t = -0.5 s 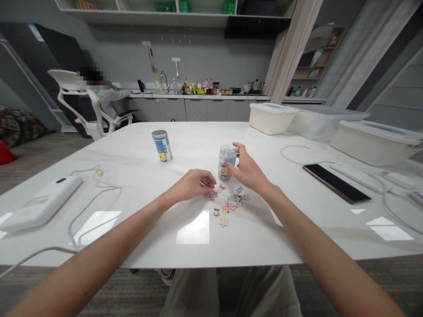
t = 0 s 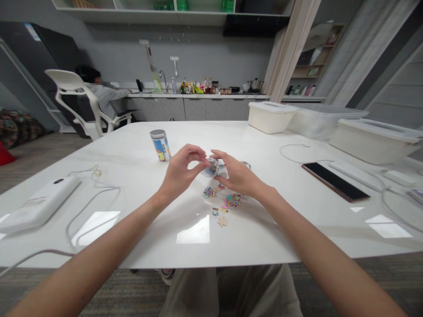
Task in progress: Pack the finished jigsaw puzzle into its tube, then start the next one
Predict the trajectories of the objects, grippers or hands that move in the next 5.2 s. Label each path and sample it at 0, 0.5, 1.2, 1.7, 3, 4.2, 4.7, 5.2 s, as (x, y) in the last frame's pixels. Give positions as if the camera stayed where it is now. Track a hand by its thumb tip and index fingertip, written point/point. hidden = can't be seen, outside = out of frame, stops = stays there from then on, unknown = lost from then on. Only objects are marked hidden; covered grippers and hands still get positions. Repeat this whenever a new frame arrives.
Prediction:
clear plastic puzzle tube: (214, 167) (214, 164) (225, 160) (224, 161) (216, 170) (212, 165) (213, 167) (205, 164)
left hand: (210, 164)/(203, 157) (204, 159)/(200, 156) (209, 199)/(209, 193) (210, 186)/(213, 191) (212, 172)/(216, 172) (212, 169)/(216, 161) (213, 176)/(212, 150) (207, 171)/(202, 147)
right hand: (218, 176)/(210, 152) (219, 174)/(213, 149) (228, 164)/(227, 143) (227, 165)/(226, 144) (217, 177)/(207, 166) (214, 172)/(211, 157) (220, 169)/(218, 160) (218, 205)/(215, 192)

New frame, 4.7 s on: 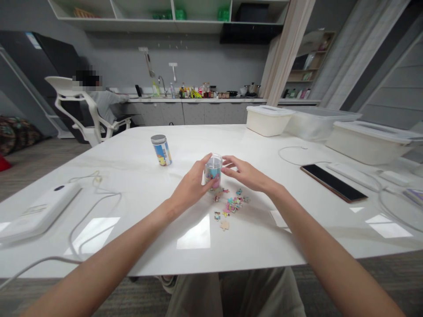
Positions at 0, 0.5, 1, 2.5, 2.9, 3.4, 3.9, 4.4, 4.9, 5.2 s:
bunch of multicolored jigsaw pieces: (217, 216) (217, 216) (212, 201) (229, 189) (220, 192) (227, 191) (233, 190) stops
left hand: (214, 179)/(212, 155) (207, 175)/(203, 151) stops
right hand: (221, 173)/(219, 163) (219, 209)/(216, 195) (217, 207)/(213, 197) (229, 195)/(221, 195) (222, 198)/(211, 197) (234, 209)/(222, 196) (234, 202)/(225, 194) (232, 198)/(228, 196) stops

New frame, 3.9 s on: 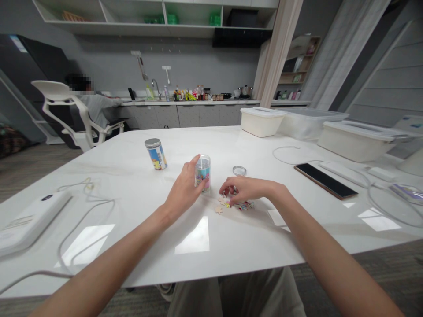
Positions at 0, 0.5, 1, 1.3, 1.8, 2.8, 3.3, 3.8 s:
right hand: (231, 204)/(221, 196) (229, 200)/(225, 198) (231, 201)/(224, 196) (230, 200)/(224, 196) (230, 195)/(224, 193) (236, 196)/(223, 193) (236, 193)/(226, 194) (232, 187)/(224, 190)

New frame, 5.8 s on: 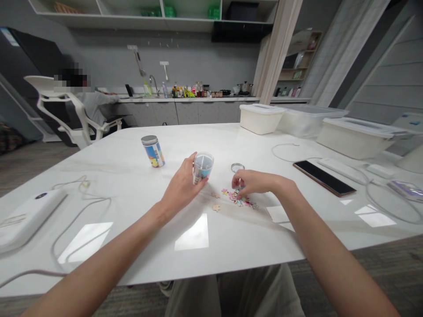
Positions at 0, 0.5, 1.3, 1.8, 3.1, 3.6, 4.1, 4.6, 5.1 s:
clear plastic puzzle tube: (202, 168) (203, 168) (203, 168) (203, 169) (212, 175) (206, 170) (201, 168) (201, 169) (208, 171)
bunch of multicolored jigsaw pieces: (237, 191) (236, 190) (236, 193) (236, 192) (217, 171) hidden hidden hidden hidden
bunch of pale yellow jigsaw pieces: (216, 207) (216, 207) (216, 207) (216, 207) (216, 207) (216, 207) (214, 200) (217, 196) (217, 161)
left hand: (205, 177)/(199, 154) (205, 177)/(200, 155) (205, 178)/(200, 154) (204, 178)/(200, 154) (209, 184)/(216, 162) (205, 179)/(203, 155) (205, 176)/(197, 154) (205, 176)/(198, 155) (207, 182)/(209, 157)
right hand: (238, 199)/(234, 190) (238, 198)/(236, 193) (241, 195)/(237, 195) (242, 195)/(238, 196) (217, 172)/(216, 175) (229, 164)/(225, 166) (217, 203)/(212, 198) (222, 199)/(214, 200) (220, 162)/(216, 161)

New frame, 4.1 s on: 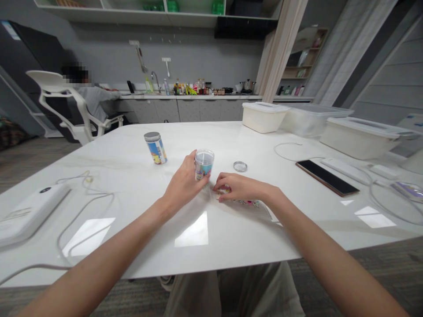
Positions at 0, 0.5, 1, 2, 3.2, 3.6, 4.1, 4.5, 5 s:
clear plastic puzzle tube: (204, 166) (204, 166) (211, 169) (211, 169) (209, 167) (212, 169) (216, 173) (216, 173) (208, 170)
bunch of pale yellow jigsaw pieces: (217, 197) (219, 193) (221, 158) hidden hidden hidden hidden hidden hidden
bunch of multicolored jigsaw pieces: hidden hidden (234, 194) (234, 194) (234, 193) (225, 171) (220, 168) hidden hidden
left hand: (208, 174)/(201, 151) (208, 174)/(201, 152) (210, 179)/(213, 154) (209, 179)/(213, 156) (208, 177)/(207, 155) (211, 180)/(213, 156) (211, 183)/(219, 161) (210, 182)/(218, 160) (211, 178)/(203, 154)
right hand: (219, 200)/(214, 196) (224, 197)/(216, 198) (224, 159)/(220, 158) (230, 169)/(222, 172) (236, 199)/(230, 195) (224, 178)/(223, 174) (223, 169)/(218, 170) (225, 165)/(223, 164) (246, 206)/(235, 187)

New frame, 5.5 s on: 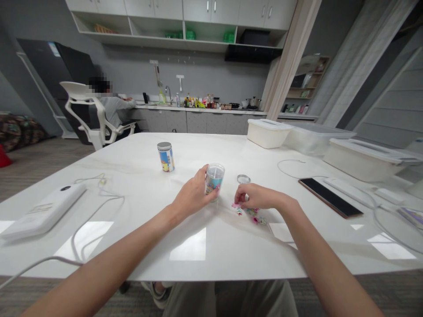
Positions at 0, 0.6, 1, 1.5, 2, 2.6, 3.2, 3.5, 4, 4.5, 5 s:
clear plastic puzzle tube: (214, 180) (214, 180) (214, 181) (214, 180) (215, 180) (228, 192) (225, 191) (225, 191) (222, 185) stops
bunch of pink and white jigsaw pieces: (239, 208) (237, 206) (237, 204) (238, 207) (236, 208) (232, 178) (229, 185) (229, 185) hidden hidden hidden
left hand: (216, 189)/(212, 167) (216, 189)/(212, 167) (216, 189)/(212, 166) (217, 189)/(212, 166) (217, 189)/(212, 166) (223, 202)/(232, 177) (220, 200)/(230, 177) (220, 200)/(230, 177) (223, 199)/(221, 173) stops
right hand: (243, 207)/(237, 205) (239, 217)/(232, 206) (236, 215)/(234, 207) (237, 215)/(239, 212) (235, 213)/(237, 209) (231, 180)/(235, 176) (229, 187)/(231, 186) (229, 187)/(231, 186) (236, 188)/(240, 190) (252, 220)/(242, 203) (248, 214)/(240, 208)

